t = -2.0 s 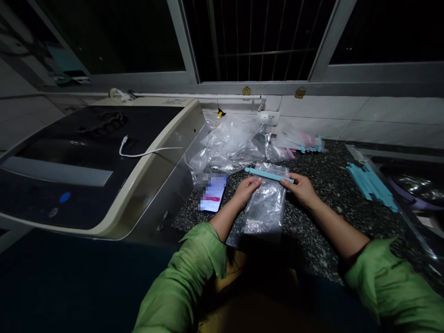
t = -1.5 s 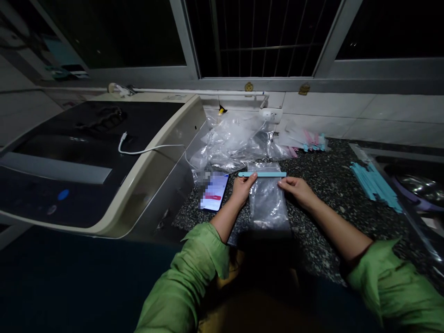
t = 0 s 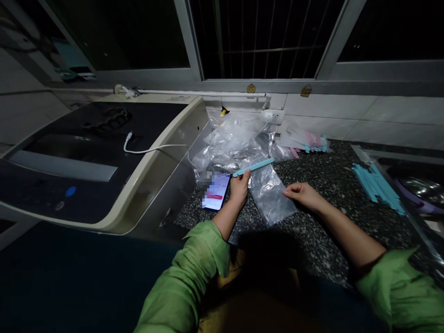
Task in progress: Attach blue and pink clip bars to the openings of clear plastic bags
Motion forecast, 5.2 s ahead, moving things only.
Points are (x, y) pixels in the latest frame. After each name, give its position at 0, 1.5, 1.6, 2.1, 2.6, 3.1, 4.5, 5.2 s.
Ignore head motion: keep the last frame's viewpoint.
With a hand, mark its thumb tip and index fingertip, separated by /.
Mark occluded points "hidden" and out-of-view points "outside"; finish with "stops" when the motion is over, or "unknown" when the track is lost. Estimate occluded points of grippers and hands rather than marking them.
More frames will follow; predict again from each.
clear plastic bag with blue clip bar: (268, 191) (275, 198) (278, 196) (299, 158) (313, 135) (313, 132) (309, 134) (309, 134)
clear plastic bag: hidden hidden hidden hidden hidden hidden (265, 142) (291, 172)
left hand: (250, 169)/(250, 170) (272, 183)/(272, 184) (274, 185)/(274, 184) (279, 163)/(282, 165) (296, 150)/(286, 138) (298, 148)/(298, 137) (268, 163)/(261, 151) (272, 185)/(273, 170)
right hand: (281, 192)/(284, 197) (294, 184)/(292, 182) (297, 181)/(296, 180) (319, 164)/(321, 164) (329, 153)/(331, 155) (330, 150)/(332, 153) (275, 139)/(273, 141) (311, 170)/(312, 171)

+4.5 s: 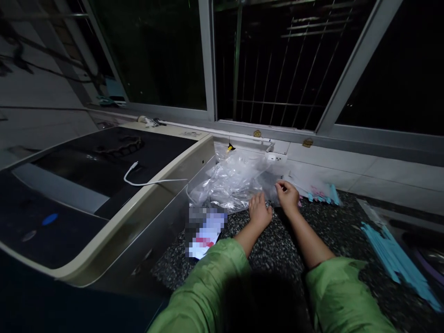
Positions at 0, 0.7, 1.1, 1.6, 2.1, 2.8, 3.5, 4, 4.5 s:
clear plastic bag: (267, 185) (294, 225) (296, 226) (294, 222) (305, 232) (296, 224) (285, 213) (289, 229) (291, 225)
left hand: (269, 206)/(263, 193) (271, 236)/(273, 217) (261, 219)/(264, 218) (256, 213)/(260, 212) (262, 212)/(255, 203) (259, 211)/(259, 217) (252, 203)/(252, 211) (267, 227)/(264, 217) (267, 230)/(275, 224)
right hand: (277, 184)/(275, 185) (316, 229)/(317, 229) (329, 234)/(327, 236) (327, 246)/(325, 238) (362, 244)/(359, 248) (326, 233)/(327, 232) (310, 244)/(313, 249) (315, 238)/(318, 240) (317, 237)/(321, 245)

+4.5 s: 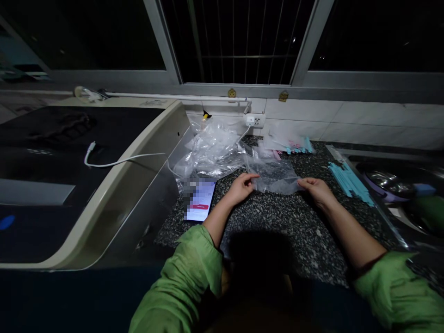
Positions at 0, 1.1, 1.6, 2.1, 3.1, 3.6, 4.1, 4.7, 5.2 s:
clear plastic bag: (274, 176) (264, 179) (261, 182) (270, 187) (274, 179) (273, 173) (274, 173) (269, 189) (264, 193)
left hand: (254, 184)/(260, 178) (236, 180)/(238, 178) (230, 180)/(234, 178) (237, 179)/(238, 181) (244, 189)/(243, 186) (239, 181)/(239, 182) (241, 186)/(247, 176) (237, 182)/(241, 181) (235, 180)/(234, 175)
right hand: (295, 179)/(298, 186) (299, 186)/(291, 183) (292, 206)/(284, 189) (303, 186)/(303, 189) (300, 190)/(301, 193) (300, 183)/(306, 192) (302, 180)/(310, 190) (300, 183)/(302, 175) (292, 193)/(290, 193)

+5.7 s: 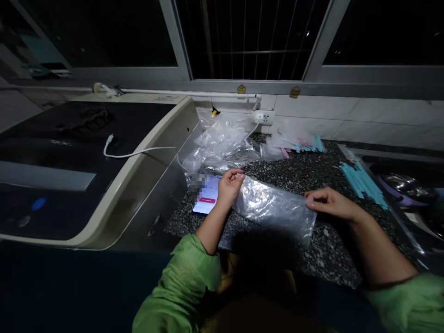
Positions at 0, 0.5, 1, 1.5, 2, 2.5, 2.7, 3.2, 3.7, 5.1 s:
clear plastic bag: (275, 210) (274, 226) (276, 235) (276, 228) (269, 234) (263, 225) (260, 223) (260, 220) (263, 213) (259, 201)
left hand: (247, 174)/(243, 173) (258, 185)/(256, 181) (263, 192)/(264, 188) (260, 187)/(257, 187) (264, 195)/(259, 197) (265, 192)/(260, 192) (264, 190)/(260, 192) (268, 195)/(262, 200) (266, 194)/(262, 197) (258, 181)/(257, 184)
right hand: (306, 204)/(309, 211) (281, 214)/(286, 218) (269, 210)/(274, 214) (271, 203)/(277, 209) (275, 196)/(278, 202) (278, 193)/(280, 197) (278, 193)/(280, 197) (279, 192)/(281, 198) (281, 191)/(282, 192) (304, 178)/(303, 181)

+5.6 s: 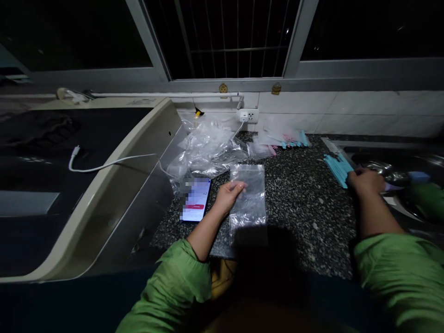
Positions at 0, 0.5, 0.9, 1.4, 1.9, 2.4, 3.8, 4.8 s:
clear plastic bag: (248, 203) (247, 204) (247, 206) (247, 207) (246, 212) (243, 212) (247, 221) (246, 221)
bunch of blue clip bars: (340, 170) (316, 172) (311, 175) (304, 177) stops
blue clip bar: hidden hidden hidden (317, 166) (316, 162) (289, 165) (261, 187) (255, 192)
left hand: (247, 183)/(247, 186) (247, 182)/(246, 187) (247, 183)/(247, 187) (247, 185)/(247, 185) (247, 190)/(248, 188) (240, 186)/(243, 190) (247, 195)/(249, 192) (248, 185)/(246, 196)
right hand: (350, 172)/(354, 172) (327, 172)/(330, 170) (323, 173)/(325, 173) (323, 174)/(328, 174) (320, 170)/(324, 170) (298, 173)/(299, 173) (271, 194)/(272, 192) (266, 199)/(266, 196)

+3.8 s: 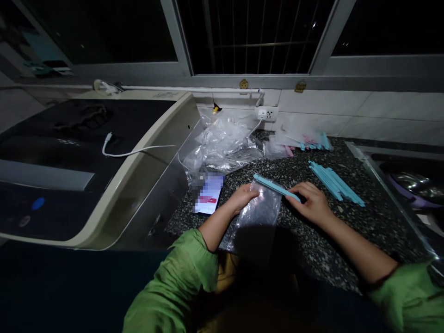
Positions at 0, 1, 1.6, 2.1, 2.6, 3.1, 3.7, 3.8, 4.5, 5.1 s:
left hand: (261, 194)/(263, 191) (263, 184)/(260, 195) (268, 194)/(264, 191) (260, 184)/(259, 191) (259, 181)/(257, 192) (259, 179)/(256, 191) (259, 178)/(257, 190) stops
right hand: (287, 195)/(287, 194) (280, 200)/(280, 197) (276, 197)/(276, 194) (276, 198)/(276, 195) (278, 197)/(277, 194) (279, 198)/(276, 194) (280, 198)/(276, 194) stops

